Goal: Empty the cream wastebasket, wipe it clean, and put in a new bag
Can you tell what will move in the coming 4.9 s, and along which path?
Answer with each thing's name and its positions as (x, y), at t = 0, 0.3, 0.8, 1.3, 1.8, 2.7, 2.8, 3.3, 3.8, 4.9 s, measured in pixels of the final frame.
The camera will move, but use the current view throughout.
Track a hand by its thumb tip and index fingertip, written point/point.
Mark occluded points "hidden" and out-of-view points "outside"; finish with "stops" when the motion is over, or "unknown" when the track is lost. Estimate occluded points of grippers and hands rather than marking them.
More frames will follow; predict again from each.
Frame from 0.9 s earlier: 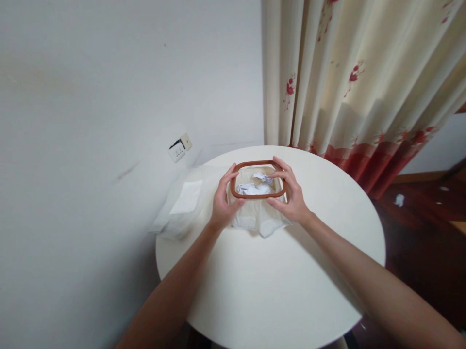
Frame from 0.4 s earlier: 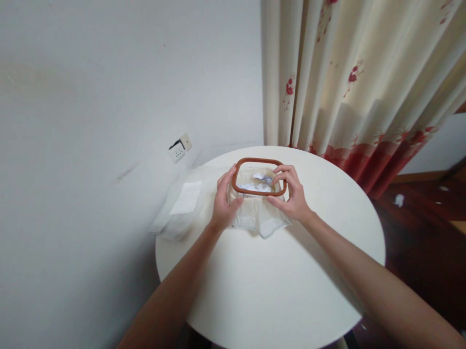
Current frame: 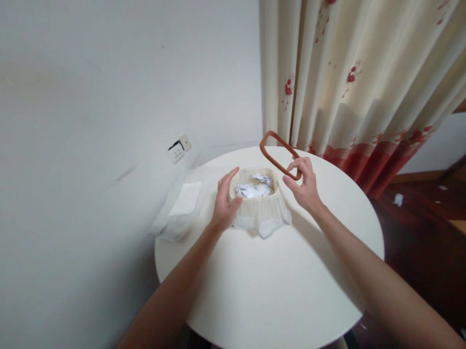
brown rectangular rim ring: (281, 156) (303, 157) (307, 179) (311, 178) (324, 177) stops
white trash bag with crumpled paper: (257, 200) (257, 200) (257, 200) (257, 200) (257, 200) (257, 200) (257, 200) (257, 200) (257, 194) (258, 173)
left hand: (241, 200)/(237, 171) (242, 199)/(238, 171) (242, 198)/(241, 175) (242, 198)/(241, 175) (242, 197)/(242, 175) (241, 194)/(241, 172) (238, 192)/(241, 173) (220, 177)/(226, 173) (228, 182)/(232, 191) (216, 178)/(216, 169)
right hand: (282, 176)/(288, 173) (293, 167)/(302, 169) (297, 186)/(310, 183) (300, 185)/(313, 181) (314, 179)/(326, 179) (290, 170)/(287, 174) (289, 171)/(286, 175) (285, 176)/(282, 181) (283, 177)/(280, 179) (299, 168)/(296, 157)

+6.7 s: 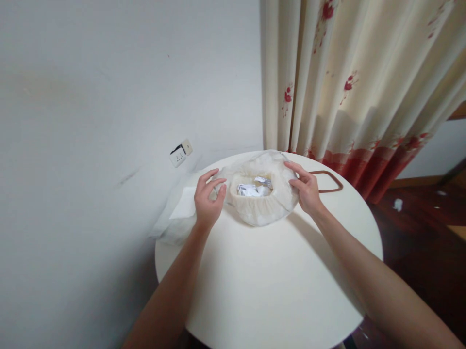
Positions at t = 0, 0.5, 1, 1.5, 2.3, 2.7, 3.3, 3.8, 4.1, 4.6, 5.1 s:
white trash bag with crumpled paper: (257, 188) (257, 189) (259, 192) (258, 197) (258, 189) (260, 185) (258, 177) (256, 166) (257, 179) stops
left hand: (224, 186)/(227, 180) (228, 190)/(233, 176) (230, 190)/(233, 175) (226, 188)/(230, 174) (210, 180)/(210, 171) (199, 178)/(201, 171) (186, 157)/(184, 150) (164, 149)/(169, 141) (169, 157)/(165, 153) (166, 158)/(180, 159) (176, 162)/(177, 157)
right hand: (289, 182)/(285, 165) (290, 184)/(284, 167) (294, 173)/(284, 174) (282, 217)/(281, 212) (315, 182)/(319, 183) (321, 172)/(325, 172) (331, 144)/(337, 146) (344, 128)/(343, 129) (346, 133)/(344, 123) (351, 142)/(343, 148) (346, 148)/(354, 148)

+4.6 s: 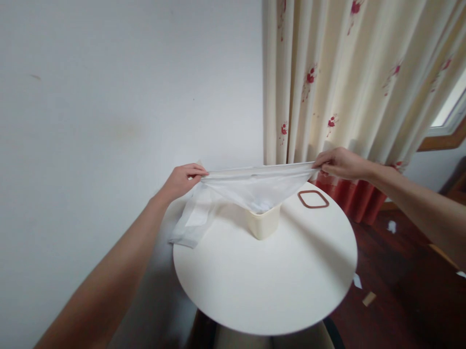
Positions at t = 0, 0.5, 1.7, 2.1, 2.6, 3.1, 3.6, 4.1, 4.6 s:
white trash bag with crumpled paper: (261, 187) (262, 188) (259, 195) (259, 182) (259, 178) (257, 179) (256, 182) (259, 185) (259, 185)
left hand: (202, 176)/(209, 176) (209, 178)/(207, 175) (206, 187)/(204, 189) (203, 174)/(201, 174) (203, 163)/(196, 155) (201, 160)/(200, 161) (207, 167)/(207, 160) (222, 171)/(220, 164) (221, 168)/(224, 169)
right hand: (319, 170)/(315, 173) (315, 174)/(322, 173) (308, 190)/(316, 190) (312, 166)/(323, 166) (310, 156)/(318, 157) (301, 154)/(303, 155) (293, 155)/(299, 155) stops

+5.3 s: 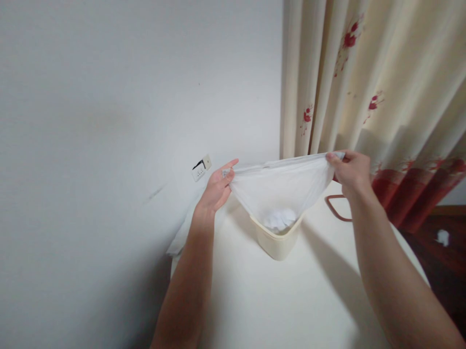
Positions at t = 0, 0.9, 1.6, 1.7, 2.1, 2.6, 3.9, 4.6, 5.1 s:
left hand: (235, 168)/(239, 161) (237, 164)/(240, 158) (245, 169)/(249, 161) (245, 169)/(251, 161) (247, 165)/(251, 160) (263, 173)/(260, 159) (266, 171)/(269, 164) (262, 166)/(266, 158) (267, 167)/(273, 161)
right hand: (327, 155)/(329, 155) (316, 152)/(319, 156) (318, 147)/(321, 152) (318, 147)/(321, 152) (313, 152)/(315, 154) (307, 155)/(310, 157) (291, 160)/(293, 163) (284, 163)/(281, 169) (276, 169)/(278, 169)

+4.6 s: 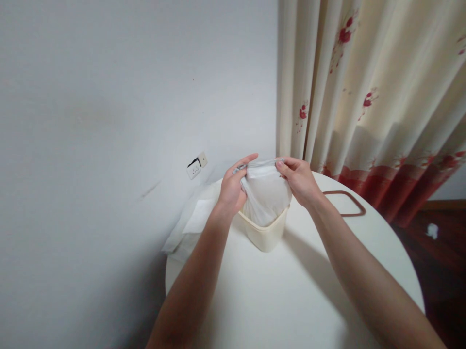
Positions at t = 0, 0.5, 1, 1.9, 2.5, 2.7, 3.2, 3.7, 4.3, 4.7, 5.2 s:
white trash bag with crumpled paper: (266, 192) (266, 194) (265, 199) (256, 202) (253, 182) (250, 182) (245, 178) (231, 222) (240, 223) (246, 218) (264, 210)
cream wastebasket: (264, 230) (264, 230) (264, 230) (262, 229) (280, 200) (287, 194) (295, 187) (297, 183) stops
left hand: (253, 164)/(257, 157) (257, 165)/(264, 159) (267, 165)/(270, 162) (227, 150)/(233, 174) (190, 153)/(198, 177) (182, 156)/(191, 177) (161, 158)/(172, 179) (180, 152)/(186, 174) (220, 145)/(229, 167) (146, 146)/(179, 169) (184, 147)/(199, 167)
right hand: (273, 162)/(271, 167) (266, 168)/(269, 167) (257, 169)/(262, 173) (273, 199)/(274, 202) (292, 180)/(289, 182) (298, 177)/(295, 178) (311, 175)/(308, 175) (315, 171)/(316, 176) (225, 223)/(227, 176) (242, 206)/(244, 212) (266, 198)/(262, 201)

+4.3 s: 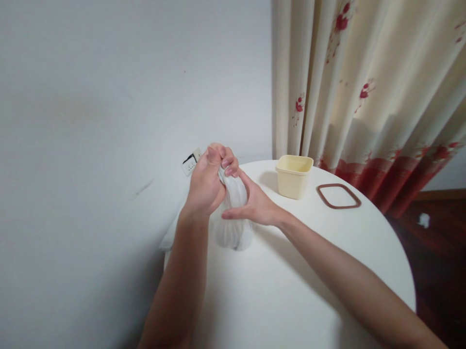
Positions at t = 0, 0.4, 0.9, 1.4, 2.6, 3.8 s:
white trash bag with crumpled paper: (235, 218) (242, 213) (261, 204) (269, 219) (289, 246) (292, 237)
left hand: (211, 136)/(222, 160) (128, 137)/(167, 163) (173, 139)/(191, 162) (187, 152)/(196, 166) (255, 228)/(255, 232) (286, 239)/(285, 220)
right hand: (220, 219)/(221, 170) (238, 202)/(241, 208) (263, 193)/(259, 196) (267, 214)/(269, 215) (288, 254)/(275, 228) (293, 240)/(278, 217)

